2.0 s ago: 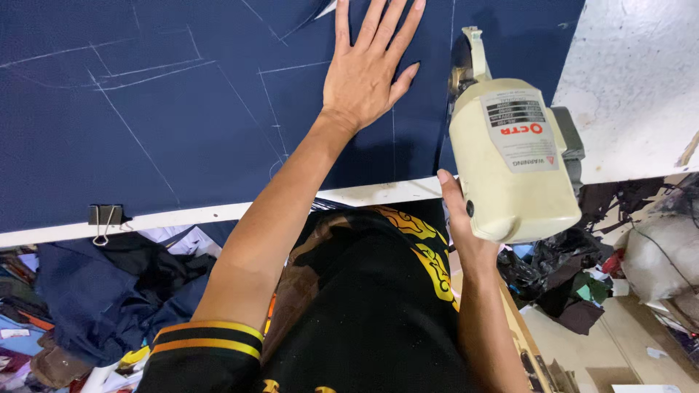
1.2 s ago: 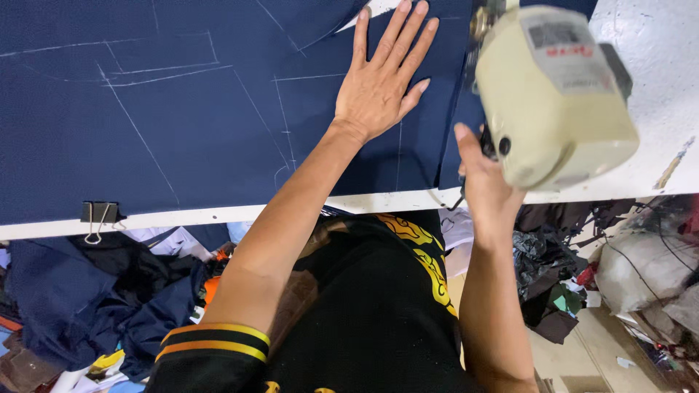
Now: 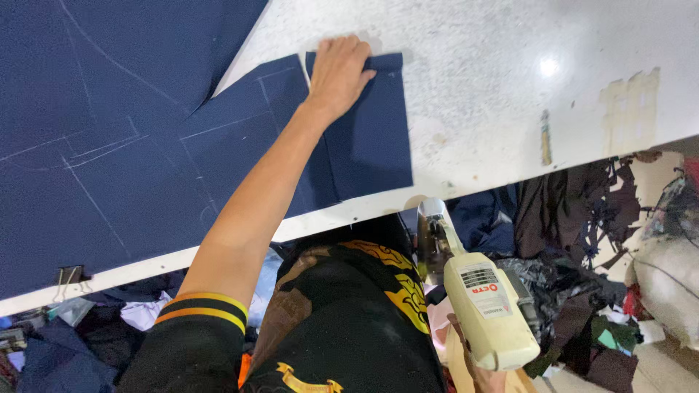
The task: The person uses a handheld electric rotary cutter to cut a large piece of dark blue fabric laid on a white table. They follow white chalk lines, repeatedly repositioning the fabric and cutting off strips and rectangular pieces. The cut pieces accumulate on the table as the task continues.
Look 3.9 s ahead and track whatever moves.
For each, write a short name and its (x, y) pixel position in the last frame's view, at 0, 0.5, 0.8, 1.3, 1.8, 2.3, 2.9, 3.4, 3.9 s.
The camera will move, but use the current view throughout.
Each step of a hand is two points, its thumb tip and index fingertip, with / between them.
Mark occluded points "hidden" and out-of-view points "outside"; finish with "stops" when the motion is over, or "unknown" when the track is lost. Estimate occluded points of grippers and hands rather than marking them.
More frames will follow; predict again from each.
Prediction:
cream electric rotary cutter: (484, 303) (542, 268) (557, 191) (460, 16) outside outside outside outside (561, 181)
wide navy fabric rectangle: (367, 126) (464, 54) (387, 85) stops
left hand: (378, 72)/(369, 54) outside (350, 127)/(317, 98) (333, 116)/(314, 96) (366, 109)/(340, 87) (372, 109)/(345, 84) (373, 102)/(346, 78) (354, 102)/(326, 84) (324, 212)/(314, 187)
right hand: (455, 318)/(467, 320) (512, 266)/(524, 260) (524, 226)/(534, 209) (472, 63)/(459, 25) (457, 26)/outside (446, 25)/outside (401, 33)/outside (429, 41)/outside (519, 233)/(536, 212)

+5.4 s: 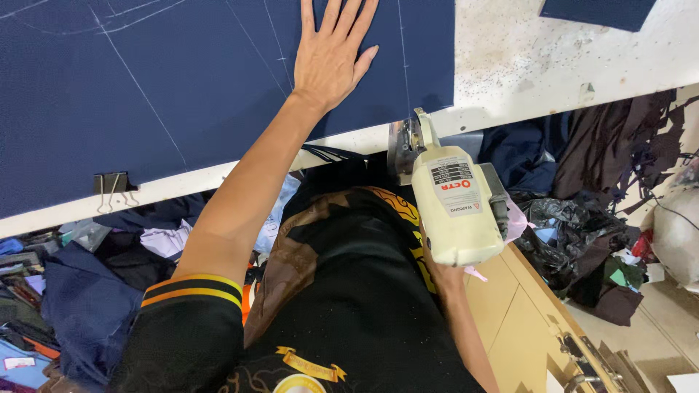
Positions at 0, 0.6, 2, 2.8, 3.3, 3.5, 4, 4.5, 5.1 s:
cream electric rotary cutter: (454, 199) (457, 191) (483, 109) (501, 24) outside (485, 26) (482, 221) (568, 226) outside
narrow navy fabric strip: hidden hidden hidden hidden hidden outside outside (420, 15) (396, 24)
left hand: (376, 47)/outside (369, 39)/outside (381, 42)/outside (388, 42)/outside (377, 22)/outside (369, 14)/outside (402, 2)/outside outside outside
right hand: (426, 223)/(427, 215) (422, 209)/(426, 198) (423, 140)/(429, 139) (429, 80)/(447, 84) (429, 14)/(451, 22) (427, 77)/(439, 88) (449, 245)/(457, 236) (518, 235)/(518, 242) (643, 158)/(655, 159)

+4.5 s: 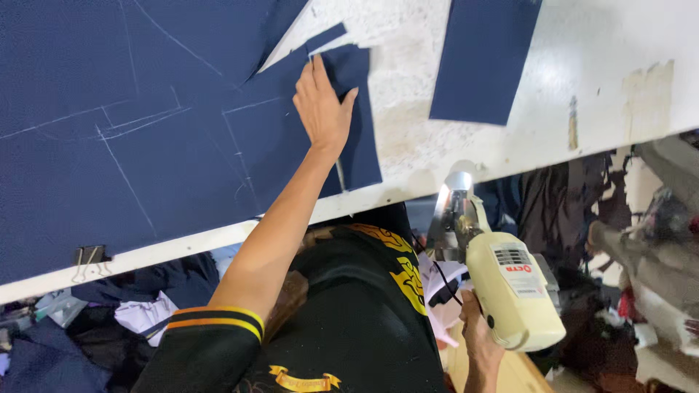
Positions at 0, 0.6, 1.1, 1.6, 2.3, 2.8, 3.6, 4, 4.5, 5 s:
cream electric rotary cutter: (508, 282) (603, 199) (634, 157) (671, 155) outside (620, 86) (465, 87) (453, 81) (451, 87) (446, 93)
wide navy fabric rectangle: (485, 57) (485, 57) (485, 57) (485, 57) outside outside stops
narrow navy fabric strip: (356, 115) (341, 121) (351, 127) (466, 38) (483, 3) hidden hidden hidden hidden hidden
left hand: (356, 92)/(328, 61) (340, 100)/(314, 90) (354, 109)/(328, 100) (469, 44)/(443, 2) (488, 28)/outside (346, 155)/(326, 136) (359, 156)/(345, 149) (361, 147)/(348, 142) (360, 142)/(348, 140) (355, 145)/(345, 142)
right hand: (466, 292)/(467, 299) (556, 219)/(568, 219) (588, 182)/(617, 162) (617, 181)/(633, 174) (639, 162)/(652, 153) (601, 133)/(605, 119) (485, 114)/(468, 93) (476, 118)/(459, 102) (459, 129)/(447, 121) (453, 136)/(441, 128)

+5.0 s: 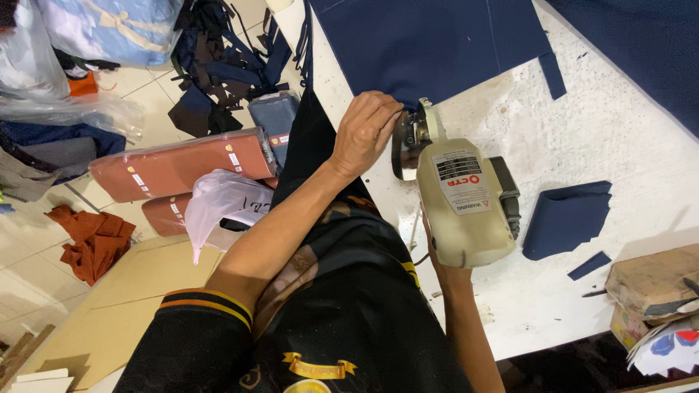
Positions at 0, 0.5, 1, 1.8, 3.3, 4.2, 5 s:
cream electric rotary cutter: (464, 196) (494, 212) (491, 194) (493, 200) (547, 151) (564, 62) (551, 87)
left hand: (397, 115)/(400, 103) (405, 111)/(414, 92) (414, 105)/(419, 96) (416, 106)/(415, 97) (427, 80)/(429, 17) (436, 84)/(441, 24) (357, 92)/(366, 42)
right hand: (425, 212)/(430, 199) (447, 230)/(458, 217) (446, 204)/(458, 198) (440, 221)/(459, 204) (503, 180)/(515, 146) (490, 105)/(514, 80) (494, 127)/(519, 109)

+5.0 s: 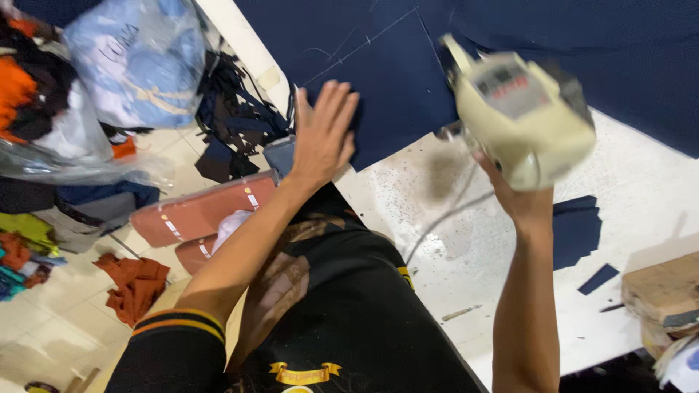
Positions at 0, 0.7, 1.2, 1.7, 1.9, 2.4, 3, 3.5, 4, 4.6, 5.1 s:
cream electric rotary cutter: (521, 115) (382, 280) (254, 229) (248, 198) (247, 198) (254, 189) (282, 177) (310, 162) (347, 153) (401, 117) (245, 210)
left hand: (350, 135)/(351, 95) (264, 79)/(290, 68) (274, 77)/(293, 77) (311, 53)/(346, 27) (345, 37)/(382, 6) (345, 40)/(381, 11) (343, 49)/(381, 15) (340, 53)/(381, 19) (339, 62)/(384, 28) (346, 43)/(385, 6) (312, 73)/(346, 66)
right hand: (475, 155)/(496, 136) (341, 281)/(353, 275) (211, 235)/(222, 229) (195, 191)/(210, 185) (194, 193)/(210, 182) (211, 164)/(224, 164) (240, 143)/(261, 156) (267, 127)/(278, 138) (297, 119)/(316, 137) (347, 86)/(354, 103) (204, 204)/(222, 207)

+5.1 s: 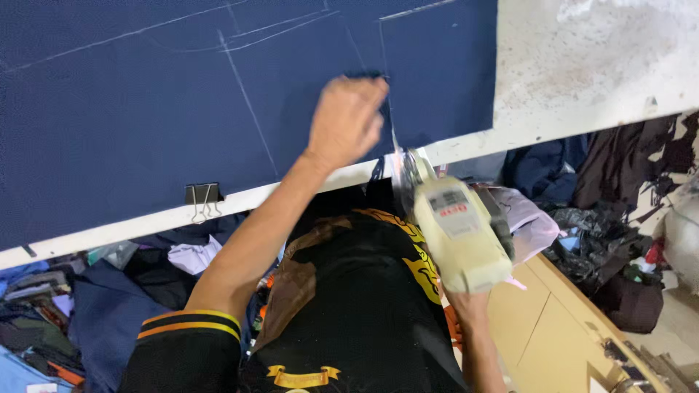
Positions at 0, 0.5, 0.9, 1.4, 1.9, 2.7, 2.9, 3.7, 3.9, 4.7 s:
cream electric rotary cutter: (459, 229) (538, 261) (600, 237) (597, 205) (560, 185) (582, 164) (581, 163) (610, 159) (614, 154) (606, 149)
square navy fabric piece: (439, 72) (419, 58) (475, 43) (520, 22) (513, 31) (524, 32) (524, 32) (511, 33) (513, 32) (514, 27)
left hand: (376, 121)/(382, 86) (405, 131)/(410, 122) (524, 65)/(519, 52) (489, 107)/(503, 78) (482, 111)/(496, 91) (503, 101)/(508, 90) (503, 101)/(508, 90) (512, 97)/(527, 80) (516, 95)/(527, 80) (523, 89)/(530, 75)
right hand: (437, 256)/(446, 245) (495, 269)/(499, 272) (553, 248)/(557, 250) (566, 231)/(572, 219) (541, 216)/(544, 202) (544, 181)/(547, 171) (542, 181)/(544, 172) (563, 179)/(576, 168) (565, 174)/(579, 162) (564, 172)/(574, 163)

